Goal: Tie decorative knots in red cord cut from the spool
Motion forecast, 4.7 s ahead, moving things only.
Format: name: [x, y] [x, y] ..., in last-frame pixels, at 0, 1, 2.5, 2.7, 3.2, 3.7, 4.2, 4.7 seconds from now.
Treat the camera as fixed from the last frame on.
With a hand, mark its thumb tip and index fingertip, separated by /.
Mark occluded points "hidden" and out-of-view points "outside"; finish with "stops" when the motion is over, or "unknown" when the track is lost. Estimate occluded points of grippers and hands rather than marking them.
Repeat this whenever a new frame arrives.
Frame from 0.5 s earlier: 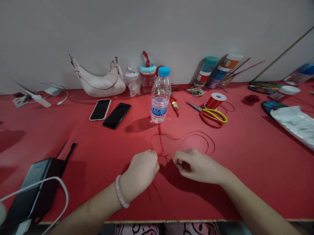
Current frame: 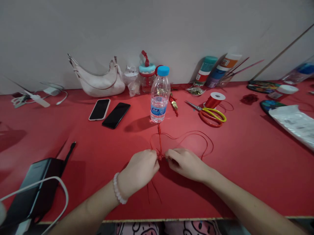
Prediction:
red knotted cord: [161, 150] [163, 144] [162, 143] [162, 143] [162, 141] [162, 140] stops
left hand: [153, 159]/[154, 164] [145, 131]/[146, 130] [109, 121]/[106, 119] [130, 124]/[131, 121] [139, 133]/[139, 134] [142, 134]/[144, 130] [130, 130]/[132, 129] [138, 133]/[139, 129]
right hand: [173, 159]/[169, 162] [182, 143]/[175, 142] [200, 122]/[201, 129] [192, 129]/[192, 128] [207, 126]/[200, 124] [188, 134]/[183, 129] [188, 133]/[186, 134] [186, 133]/[183, 133]

